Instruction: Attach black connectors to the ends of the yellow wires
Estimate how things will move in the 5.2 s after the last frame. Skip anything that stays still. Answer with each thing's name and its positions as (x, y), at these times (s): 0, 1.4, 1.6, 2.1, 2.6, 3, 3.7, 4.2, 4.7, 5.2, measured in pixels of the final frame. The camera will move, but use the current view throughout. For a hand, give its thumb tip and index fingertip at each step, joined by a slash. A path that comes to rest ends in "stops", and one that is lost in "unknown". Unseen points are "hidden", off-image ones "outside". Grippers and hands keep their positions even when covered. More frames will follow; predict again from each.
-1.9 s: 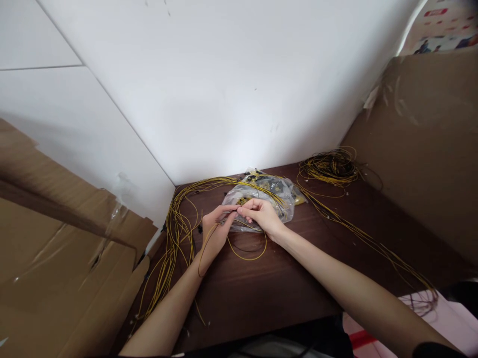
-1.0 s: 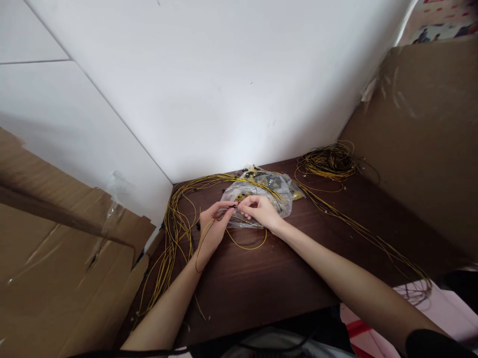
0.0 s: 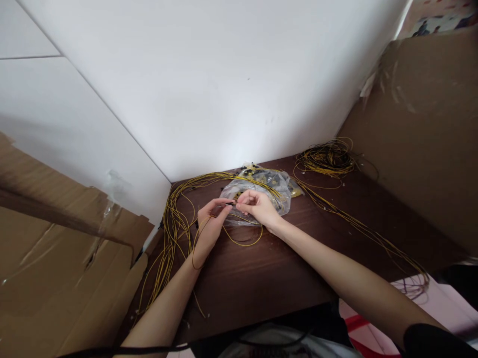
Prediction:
thin yellow and black wire: (243, 246) (242, 242) (242, 242) (239, 243) (239, 241) (240, 242) (239, 235) (234, 236) stops
right hand: (235, 205)/(240, 204) (232, 205)/(238, 211) (232, 205)/(237, 211) (233, 209)/(238, 213) (234, 209)/(237, 212) (234, 209)/(239, 213) (234, 207)/(237, 210) stops

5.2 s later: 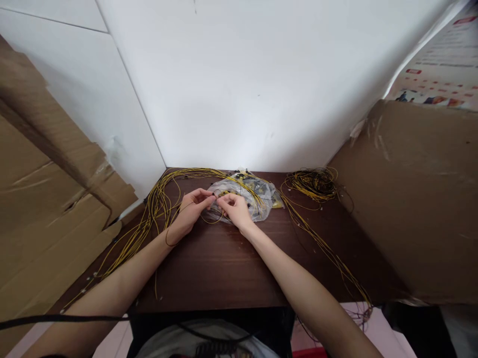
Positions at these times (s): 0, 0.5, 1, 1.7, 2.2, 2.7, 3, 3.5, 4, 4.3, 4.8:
left hand: (217, 198)/(214, 197) (212, 194)/(209, 192) (217, 198)/(215, 197) (215, 194)/(214, 196) (214, 196)/(214, 194) (218, 202)/(220, 201) (221, 204)/(221, 201) (219, 202)/(220, 199) (220, 203)/(222, 203) (220, 203)/(223, 205) (221, 206)/(224, 209)
right hand: (216, 199)/(219, 204) (215, 199)/(217, 203) (216, 201)/(217, 207) (215, 201)/(216, 206) (218, 196)/(219, 197) (219, 195)/(219, 198) (221, 194)/(221, 197) (222, 195)/(223, 192) (219, 196)/(221, 198) (218, 196)/(221, 199) (219, 201)/(222, 202)

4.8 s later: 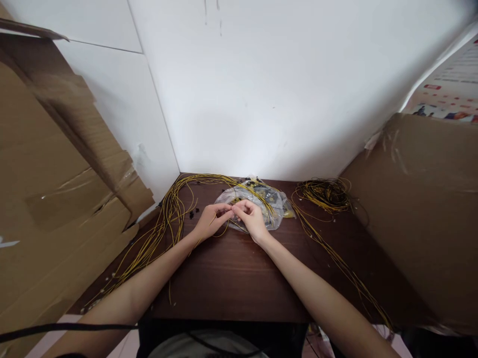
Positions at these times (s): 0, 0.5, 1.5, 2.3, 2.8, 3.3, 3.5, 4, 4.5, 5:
thin yellow and black wire: (223, 234) (224, 232) (236, 211) (241, 208) (254, 200) (261, 197) (269, 194) (282, 196) (273, 191) (254, 193)
left hand: (235, 212)/(237, 216) (235, 212)/(237, 214) (237, 215)/(238, 217) (238, 214)/(239, 216) (240, 213)/(239, 219) (239, 214)/(238, 222) stops
right hand: (233, 207)/(235, 209) (234, 207)/(237, 208) (237, 207)/(236, 209) (244, 205)/(240, 204) (261, 193)/(258, 198) (278, 185)/(275, 188) (291, 181)/(287, 184) (318, 179)/(313, 183) (328, 182)/(320, 185) (247, 211)/(242, 211)

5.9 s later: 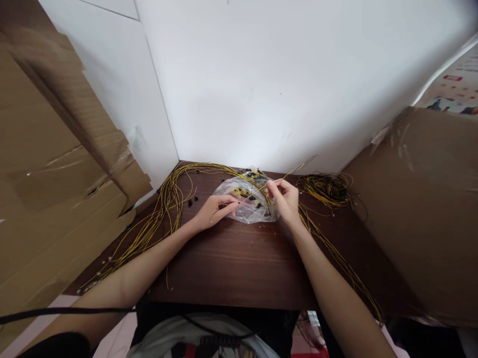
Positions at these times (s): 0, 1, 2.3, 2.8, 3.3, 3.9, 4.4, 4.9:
thin yellow and black wire: (267, 184) (285, 181) (288, 180) (282, 218) (280, 230) (274, 229) (279, 224) (279, 219)
small black connector: (238, 203) (239, 202) (240, 204) (240, 201) (238, 200) (232, 194) stops
left hand: (238, 205)/(238, 214) (238, 205)/(238, 215) (239, 206)/(242, 210) (238, 205)/(242, 204) (237, 202)/(241, 199) (231, 196)/(232, 195) (229, 194)/(229, 195) (229, 194)/(228, 196)
right hand: (270, 181)/(267, 190) (291, 174)/(287, 181) (292, 174)/(285, 180) (245, 206)/(246, 209) (242, 202)/(242, 213) (242, 201)/(243, 211) (246, 195)/(245, 199) (246, 194)/(247, 195)

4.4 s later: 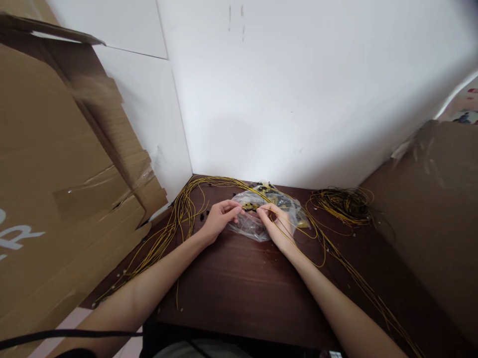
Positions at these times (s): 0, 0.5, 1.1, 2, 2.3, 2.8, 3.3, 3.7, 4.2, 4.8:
small black connector: (243, 207) (242, 208) (248, 216) (244, 215) (244, 215) (244, 216) (244, 212) stops
left hand: (242, 209)/(242, 209) (242, 209)/(240, 210) (248, 221)/(250, 213) (246, 218)/(247, 217) stops
right hand: (259, 210)/(258, 214) (259, 209)/(260, 210) (255, 212)/(256, 213) (258, 210)/(260, 214) (258, 210)/(259, 213) (260, 208)/(261, 212) (261, 206)/(262, 210) (250, 214)/(250, 215) stops

